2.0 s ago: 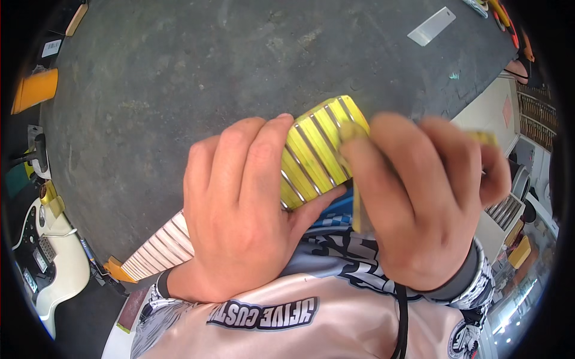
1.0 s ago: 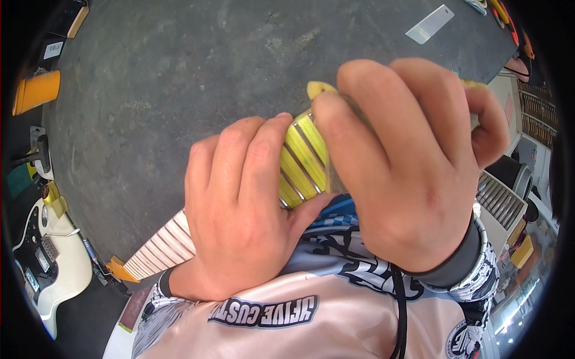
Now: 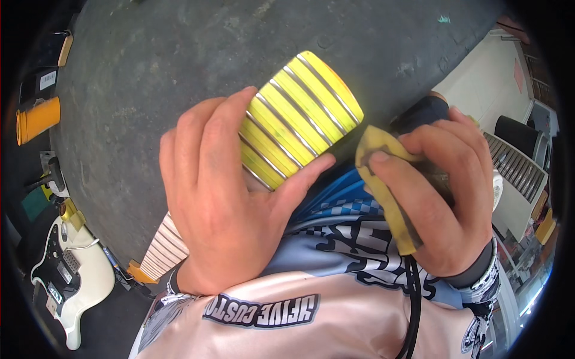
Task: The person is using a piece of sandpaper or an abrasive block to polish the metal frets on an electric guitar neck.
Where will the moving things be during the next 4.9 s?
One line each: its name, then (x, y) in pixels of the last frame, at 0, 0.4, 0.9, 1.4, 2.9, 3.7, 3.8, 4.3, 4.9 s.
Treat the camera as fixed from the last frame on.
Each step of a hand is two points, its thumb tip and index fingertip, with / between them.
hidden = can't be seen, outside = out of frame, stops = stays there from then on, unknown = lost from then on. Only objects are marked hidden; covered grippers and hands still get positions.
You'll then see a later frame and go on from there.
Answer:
guitar neck with yellow masking tape: (235, 166) (233, 165) (226, 166) (228, 164) (220, 178) stops
thin worn yellow sanding pad: (402, 175) (387, 163) (375, 137) (369, 97) (337, 86) (366, 114) (356, 94) (333, 84) (331, 79)
left hand: (309, 160)/(255, 93) (300, 151)/(250, 91) (294, 153)/(253, 91) (313, 153)/(272, 83) (297, 169)/(249, 91) (298, 170)/(254, 91) (301, 168)/(261, 90) (302, 165)/(249, 93) (304, 165)/(255, 92)
right hand: (390, 190)/(386, 147) (368, 173)/(364, 129) (363, 173)/(347, 113) (360, 146)/(332, 68) (338, 132)/(305, 70) (360, 157)/(335, 97) (346, 136)/(318, 74) (331, 132)/(293, 73) (335, 123)/(301, 64)

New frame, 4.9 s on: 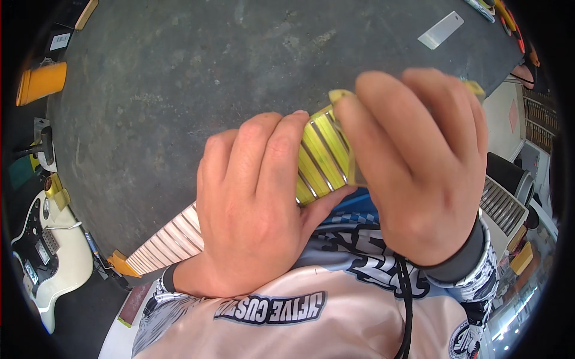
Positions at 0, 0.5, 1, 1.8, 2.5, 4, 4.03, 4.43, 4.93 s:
thin worn yellow sanding pad: (377, 126) (385, 145) (401, 167) (388, 147) (398, 163) (382, 130) (385, 135) (398, 159) (378, 129)
right hand: (370, 161)/(357, 106) (370, 172)/(362, 121) (381, 191)/(374, 146) (375, 174)/(365, 122) (380, 193)/(374, 146) (368, 165)/(352, 110) (371, 169)/(356, 116) (375, 182)/(369, 128) (367, 168)/(359, 111)

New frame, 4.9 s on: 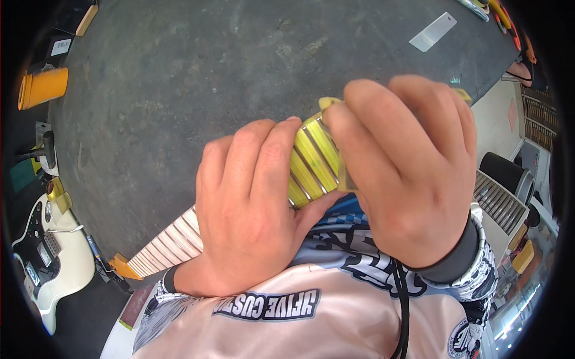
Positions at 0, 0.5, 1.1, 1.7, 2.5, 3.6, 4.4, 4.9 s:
thin worn yellow sanding pad: (368, 130) (386, 152) (386, 153) (463, 156) (396, 170) (398, 170) (400, 168) (390, 145)
left hand: (314, 186)/(296, 121) (313, 189)/(297, 121) (313, 190)/(297, 123) (323, 187)/(293, 120) (326, 171)/(308, 104) (319, 171)/(306, 113) (319, 173)/(311, 112) (325, 176)/(312, 111)
right hand: (359, 168)/(348, 114) (365, 175)/(362, 125) (368, 182)/(361, 129) (463, 154)/(463, 122) (391, 195)/(384, 162) (379, 193)/(372, 147) (377, 191)/(370, 139) (373, 177)/(360, 123)

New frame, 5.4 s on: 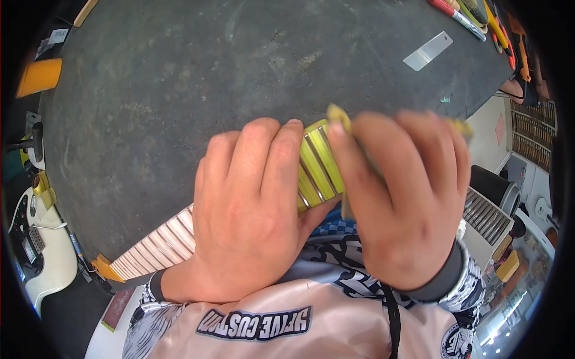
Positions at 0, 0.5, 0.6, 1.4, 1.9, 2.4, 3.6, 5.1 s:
guitar neck with yellow masking tape: (243, 193) (244, 197) (247, 194) (202, 217) (227, 212) (250, 230) (283, 209) (306, 202)
thin worn yellow sanding pad: (377, 151) (379, 166) (375, 142) (401, 61) (401, 61) (401, 61) hidden (429, 101)
thick grey sanding block: hidden hidden hidden hidden outside (436, 180) (407, 185) hidden
left hand: (318, 188)/(301, 125) (317, 189)/(304, 126) (317, 186)/(304, 124) (310, 191)/(272, 124) (321, 184)/(296, 135) (353, 207)/(329, 153) (352, 170)/(303, 177) (369, 177)/(314, 184)
right hand: (355, 189)/(344, 130) (360, 198)/(354, 142) (353, 187)/(342, 126) (418, 106)/outside unknown

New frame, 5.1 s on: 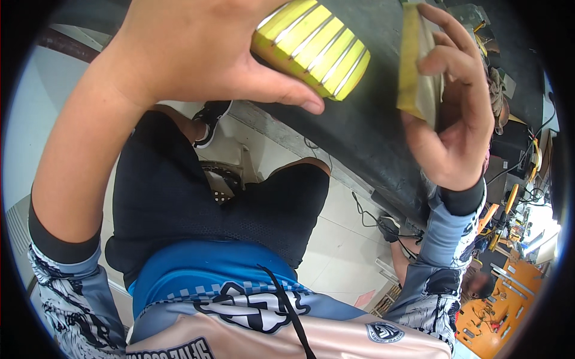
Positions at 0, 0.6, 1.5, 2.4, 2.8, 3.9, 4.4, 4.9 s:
guitar neck with yellow masking tape: (261, 22) (248, 25) (253, 36) (254, 39) (256, 40) (248, 37) stops
thin worn yellow sanding pad: (420, 65) (369, 42) (375, 42) (352, 82) (375, 56) (354, 72) (356, 70) (367, 53)
left hand: (308, 99)/outside (297, 95)/outside (294, 94)/outside (291, 94)/(295, 2) (289, 92)/(298, 3) (287, 97)/(300, 4) (284, 95)/(301, 3) (279, 98)/(295, 5)
right hand: (406, 92)/(417, 48) (350, 78)/(351, 57) (367, 61)/(356, 43) (371, 89)/(346, 63) (391, 86)/(352, 55) (391, 87)/(348, 64) (344, 90)/(336, 85) (348, 86)/(339, 74)

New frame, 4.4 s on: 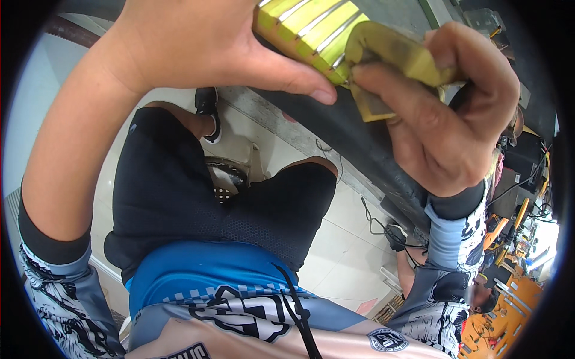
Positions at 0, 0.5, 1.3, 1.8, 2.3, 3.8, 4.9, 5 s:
guitar neck with yellow masking tape: (270, 13) (266, 17) (252, 17) (267, 17) (256, 15) outside (240, 1) (237, 0)
thin worn yellow sanding pad: (393, 65) (403, 48) (380, 53) (406, 48) (405, 43) (383, 76) (410, 51) (403, 54)
left hand: (308, 87)/outside (302, 89)/outside (305, 79)/outside (297, 84)/outside (292, 76)/outside (293, 88)/outside (299, 74)/outside (301, 74)/outside
right hand: (378, 87)/(373, 79) (380, 83)/(375, 67) (394, 85)/(385, 79) (375, 96)/(379, 71) (375, 83)/(375, 72) (381, 98)/(393, 65) (380, 65)/(398, 57) (377, 79)/(391, 66)

